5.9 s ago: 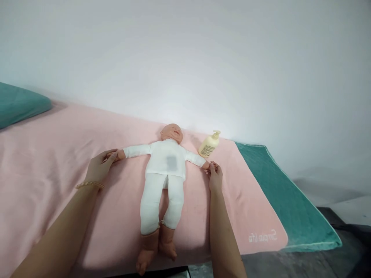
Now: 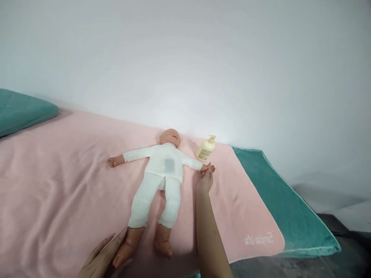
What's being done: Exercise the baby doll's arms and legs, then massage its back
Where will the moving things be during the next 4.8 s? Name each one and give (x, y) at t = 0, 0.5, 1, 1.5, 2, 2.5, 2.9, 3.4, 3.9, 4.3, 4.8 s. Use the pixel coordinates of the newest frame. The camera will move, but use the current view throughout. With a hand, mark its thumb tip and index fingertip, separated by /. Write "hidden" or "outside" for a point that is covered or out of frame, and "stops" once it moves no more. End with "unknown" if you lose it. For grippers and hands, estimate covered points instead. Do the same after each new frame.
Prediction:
right hand: (210, 167)/(209, 164) (200, 166)/(202, 161) (176, 173)/(173, 165) (198, 165)/(200, 160) (208, 167)/(207, 165) (192, 168)/(194, 162) (175, 175)/(173, 168) (182, 171)/(183, 164) (210, 168)/(208, 165) (210, 169)/(208, 167) unknown

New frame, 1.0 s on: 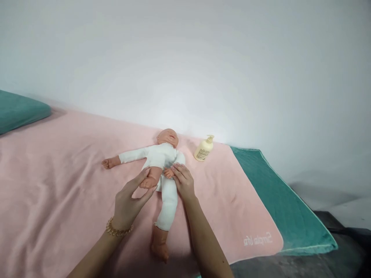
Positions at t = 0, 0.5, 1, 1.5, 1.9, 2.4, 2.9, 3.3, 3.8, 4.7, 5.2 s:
left hand: (151, 184)/(146, 169) (139, 220)/(136, 201) (128, 259)/(131, 242) (128, 245)/(131, 227) (143, 201)/(139, 181) (148, 190)/(146, 171) (129, 243)/(139, 224) (123, 251)/(132, 234) (124, 247)/(131, 227) (151, 176)/(148, 160) (139, 229)/(142, 207)
right hand: (174, 174)/(170, 166) (196, 166)/(198, 161) (206, 168)/(205, 165) (190, 169)/(192, 163) (172, 176)/(170, 169) (179, 172)/(181, 165) (208, 168)/(206, 165) (208, 169)/(206, 167) unknown

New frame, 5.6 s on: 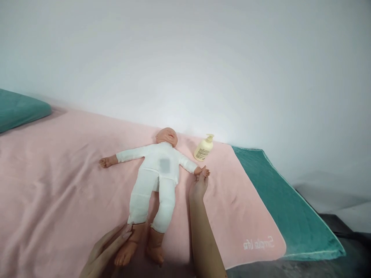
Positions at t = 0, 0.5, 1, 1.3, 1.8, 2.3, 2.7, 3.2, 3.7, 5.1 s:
left hand: (121, 251)/(126, 228) (122, 252)/(128, 229) (135, 215)/(135, 193) (146, 189)/(144, 169) (146, 210)/(142, 187) unknown
right hand: (190, 169)/(191, 162) (186, 170)/(188, 164) (175, 174)/(176, 167) (173, 176)/(169, 169) (185, 169)/(189, 163) (204, 167)/(201, 169) (205, 167)/(200, 170) (204, 167)/(201, 169) (177, 174)/(176, 167) (209, 172)/(212, 173)

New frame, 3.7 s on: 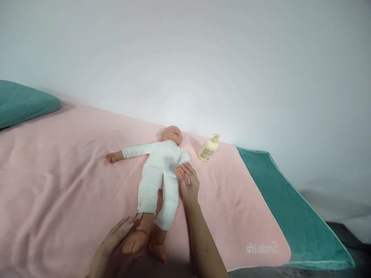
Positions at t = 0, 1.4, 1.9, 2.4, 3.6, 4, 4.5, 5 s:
left hand: (134, 238)/(134, 217) (124, 250)/(129, 227) (106, 254)/(113, 231) unknown
right hand: (181, 174)/(180, 166) (213, 173)/(216, 174) (200, 207)/(213, 197) (148, 259)/(161, 237) (182, 233)/(188, 215) (182, 186)/(186, 172) (182, 219)/(186, 199) (175, 255)/(178, 234)

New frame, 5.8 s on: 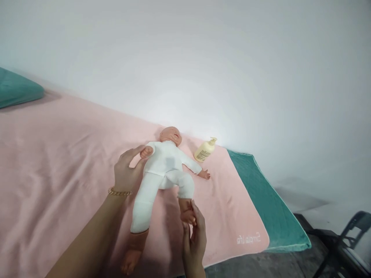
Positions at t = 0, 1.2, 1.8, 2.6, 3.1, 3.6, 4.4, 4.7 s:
left hand: (145, 154)/(144, 147) (114, 147)/(115, 144) (132, 147)/(130, 140) (157, 165)/(158, 155) (114, 148)/(113, 144) (121, 147)/(117, 141) (159, 167)/(167, 168) (154, 160)/(154, 152)
right hand: (188, 221)/(194, 205) (171, 249)/(172, 235) (182, 232)/(186, 218) (186, 202)/(190, 189) (173, 245)/(174, 229) (174, 240)/(176, 223) (181, 191)/(185, 178) (183, 209)/(192, 192)

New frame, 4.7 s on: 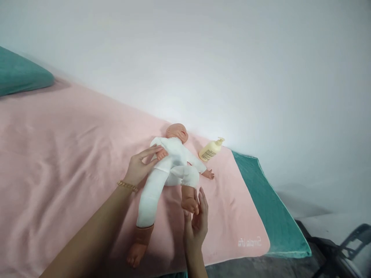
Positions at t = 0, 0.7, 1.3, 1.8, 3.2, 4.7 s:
left hand: (161, 156)/(161, 149) (123, 143)/(125, 140) (163, 161)/(168, 155) (165, 162)/(169, 155) (165, 164)/(169, 156) (122, 145)/(123, 142)
right hand: (188, 208)/(198, 192) (168, 248)/(173, 229) (190, 209)/(193, 192) (187, 198)/(191, 182) (196, 210)/(199, 193) (175, 244)/(179, 224)

